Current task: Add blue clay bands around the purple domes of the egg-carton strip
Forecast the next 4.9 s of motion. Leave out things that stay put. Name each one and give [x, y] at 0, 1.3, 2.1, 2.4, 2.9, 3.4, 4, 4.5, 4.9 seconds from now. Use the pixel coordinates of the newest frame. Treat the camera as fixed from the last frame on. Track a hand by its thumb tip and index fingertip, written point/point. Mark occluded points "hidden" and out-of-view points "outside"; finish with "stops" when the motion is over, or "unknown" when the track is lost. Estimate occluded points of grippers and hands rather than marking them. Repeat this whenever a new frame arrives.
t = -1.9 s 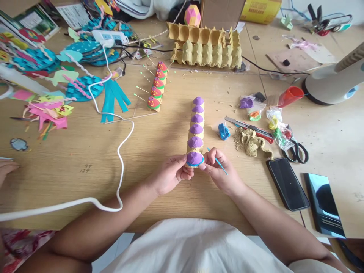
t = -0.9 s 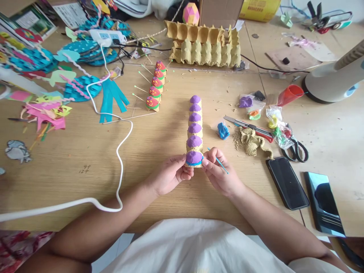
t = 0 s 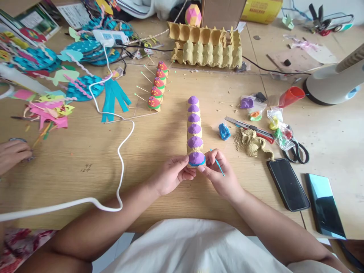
left hand: [189, 156]/[193, 167] [191, 157]/[196, 166] [194, 159]/[197, 169] [192, 158]/[196, 167] [190, 156]/[197, 163] [195, 163]/[198, 165] [194, 163]/[197, 166] [190, 161]/[195, 165] [190, 159]/[193, 165]

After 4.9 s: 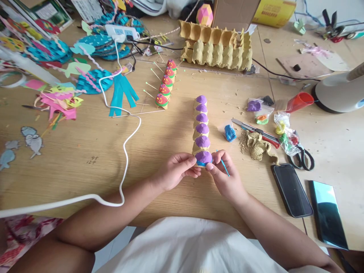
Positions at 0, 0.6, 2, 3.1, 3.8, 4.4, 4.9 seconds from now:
thin blue sculpting tool: [224, 165] [225, 163] [236, 160] [222, 186] [219, 186] stops
left hand: [196, 158]/[198, 165] [197, 160]/[197, 166] [194, 162]/[199, 165] [199, 167]/[204, 167] [199, 166]/[203, 166] stops
right hand: [208, 163]/[217, 164] [214, 161]/[218, 163] [240, 151]/[222, 155] [209, 177]/[205, 177] [207, 178]/[203, 177] [207, 181]/[198, 175] [206, 176]/[203, 172]

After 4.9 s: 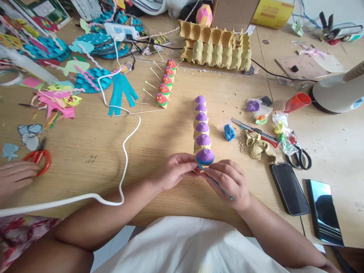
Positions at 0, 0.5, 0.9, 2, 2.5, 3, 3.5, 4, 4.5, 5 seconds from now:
left hand: [197, 164]/[201, 163] [199, 165]/[203, 164] [199, 165]/[203, 166] [200, 167]/[201, 170] stops
right hand: [206, 175]/[203, 171] [206, 175]/[204, 171] [207, 175]/[204, 171] [208, 175]/[203, 172] [207, 177]/[204, 174] [208, 176]/[204, 174] [210, 177]/[204, 172] [208, 176]/[204, 172] [210, 176]/[205, 173] [212, 180]/[206, 179]

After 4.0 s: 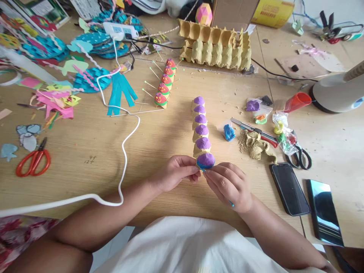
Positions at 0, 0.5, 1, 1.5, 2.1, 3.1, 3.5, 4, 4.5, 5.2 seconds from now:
thin blue sculpting tool: [217, 187] [218, 186] [220, 189] [232, 159] [223, 166] [223, 167] [224, 167] [223, 167] [224, 165] [227, 157]
left hand: [200, 169]/[200, 172] [200, 168]/[200, 170] [199, 169]/[199, 171] [195, 164]/[193, 168] [195, 165]/[192, 170] [198, 159]/[197, 165] [198, 159]/[196, 166] [197, 159]/[197, 166] [194, 159]/[194, 166] [188, 154]/[192, 156]
right hand: [208, 177]/[203, 172] [210, 176]/[204, 173] [211, 180]/[205, 179] [226, 149]/[216, 158] [210, 164]/[206, 163] [207, 163]/[207, 164] [207, 163]/[207, 166] [206, 165]/[205, 165] [212, 160]/[207, 164] [220, 150]/[217, 150]

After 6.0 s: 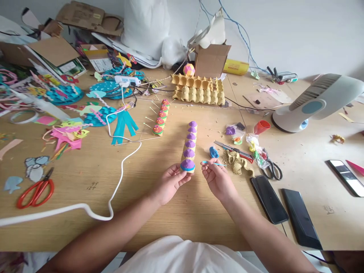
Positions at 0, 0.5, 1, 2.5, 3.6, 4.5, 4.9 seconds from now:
egg-carton strip with purple domes: [189, 147] [192, 136] stops
thin blue sculpting tool: [213, 164] [208, 152] [204, 154] stops
left hand: [187, 171]/[187, 168] [191, 159]/[190, 156] [189, 157]/[188, 155] [189, 159]/[190, 157] stops
right hand: [208, 160]/[211, 163] [204, 151]/[205, 153] [199, 155]/[200, 157] stops

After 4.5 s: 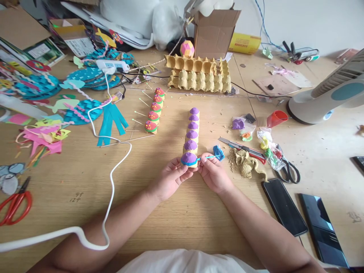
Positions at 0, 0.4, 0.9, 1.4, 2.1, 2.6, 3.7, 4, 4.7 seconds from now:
thin blue sculpting tool: [208, 158] [208, 158] [208, 159] [208, 161] [208, 161] [209, 161] [210, 158] [214, 167] [208, 172]
right hand: [203, 158]/[202, 160] [203, 158]/[202, 160] [202, 160]/[202, 162] [201, 161]/[202, 164] [201, 161]/[203, 165] [201, 161]/[203, 166] [207, 155]/[204, 155] [205, 157]/[201, 166] [193, 168]/[194, 167]

